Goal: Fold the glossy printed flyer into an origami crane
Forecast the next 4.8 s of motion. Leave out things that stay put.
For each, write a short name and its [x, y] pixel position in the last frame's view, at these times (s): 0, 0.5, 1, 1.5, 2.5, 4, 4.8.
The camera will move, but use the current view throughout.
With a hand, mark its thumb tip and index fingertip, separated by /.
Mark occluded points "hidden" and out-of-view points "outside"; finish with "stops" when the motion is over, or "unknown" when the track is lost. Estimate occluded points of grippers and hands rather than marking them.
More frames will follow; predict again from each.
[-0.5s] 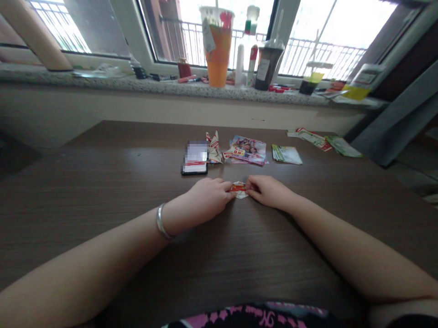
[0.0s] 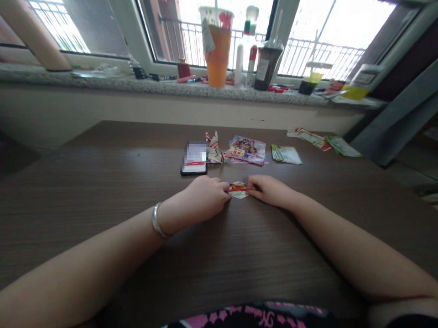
left hand: [223, 201]/[224, 202] [226, 196]/[236, 194] [229, 194]/[235, 195] [229, 193]/[238, 187] [231, 197]/[230, 190] [230, 192]/[241, 182] [232, 195]/[236, 192]
right hand: [247, 193]/[251, 193] [248, 192]/[250, 192] [248, 187]/[247, 185] [245, 188]/[243, 184] [243, 196]/[245, 192] stops

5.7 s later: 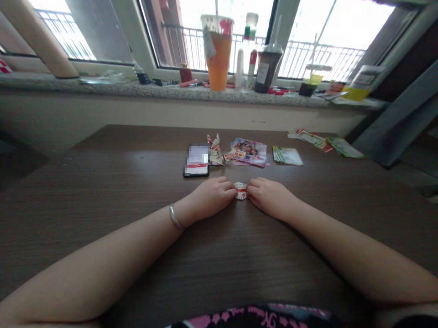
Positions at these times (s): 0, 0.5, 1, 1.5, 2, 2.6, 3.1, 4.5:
right hand: [248, 195]/[248, 196] [261, 188]/[261, 193] [245, 195]/[245, 196] [244, 197]/[245, 198] [243, 197]/[243, 197] [242, 193]/[248, 197] stops

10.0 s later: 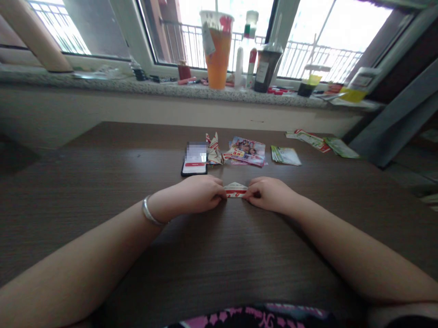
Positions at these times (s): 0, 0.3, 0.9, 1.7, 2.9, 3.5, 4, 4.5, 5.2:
left hand: [220, 200]/[226, 201] [223, 202]/[228, 201] [229, 202]/[229, 201] [232, 196]/[237, 197] [235, 196]/[236, 195] [232, 194]/[234, 192] [232, 194]/[232, 194] [232, 194]/[231, 195] [234, 198]/[230, 198]
right hand: [249, 198]/[245, 200] [248, 200]/[242, 200] [251, 198]/[246, 200] [250, 189]/[244, 190] [243, 198]/[238, 193] [241, 197]/[239, 191] [241, 197]/[240, 194] [242, 194]/[242, 195] [240, 196]/[240, 198]

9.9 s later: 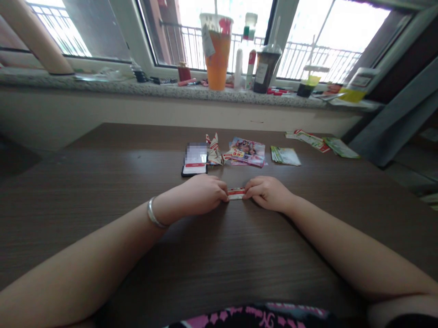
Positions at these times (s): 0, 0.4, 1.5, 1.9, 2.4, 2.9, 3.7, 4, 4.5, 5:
left hand: [220, 199]/[228, 205] [225, 200]/[228, 202] [232, 198]/[232, 197] [234, 201]/[234, 197] [234, 197]/[234, 194] [235, 193]/[235, 191] [234, 191]/[234, 190] [234, 192]/[232, 189] [233, 191]/[232, 188] [230, 191]/[228, 190]
right hand: [251, 194]/[244, 201] [249, 196]/[245, 201] [243, 198]/[241, 194] [243, 198]/[241, 196] [244, 195]/[241, 195] [242, 188]/[240, 191] [241, 186]/[239, 190] [241, 186]/[240, 188] [241, 187]/[240, 188] [241, 190]/[242, 190]

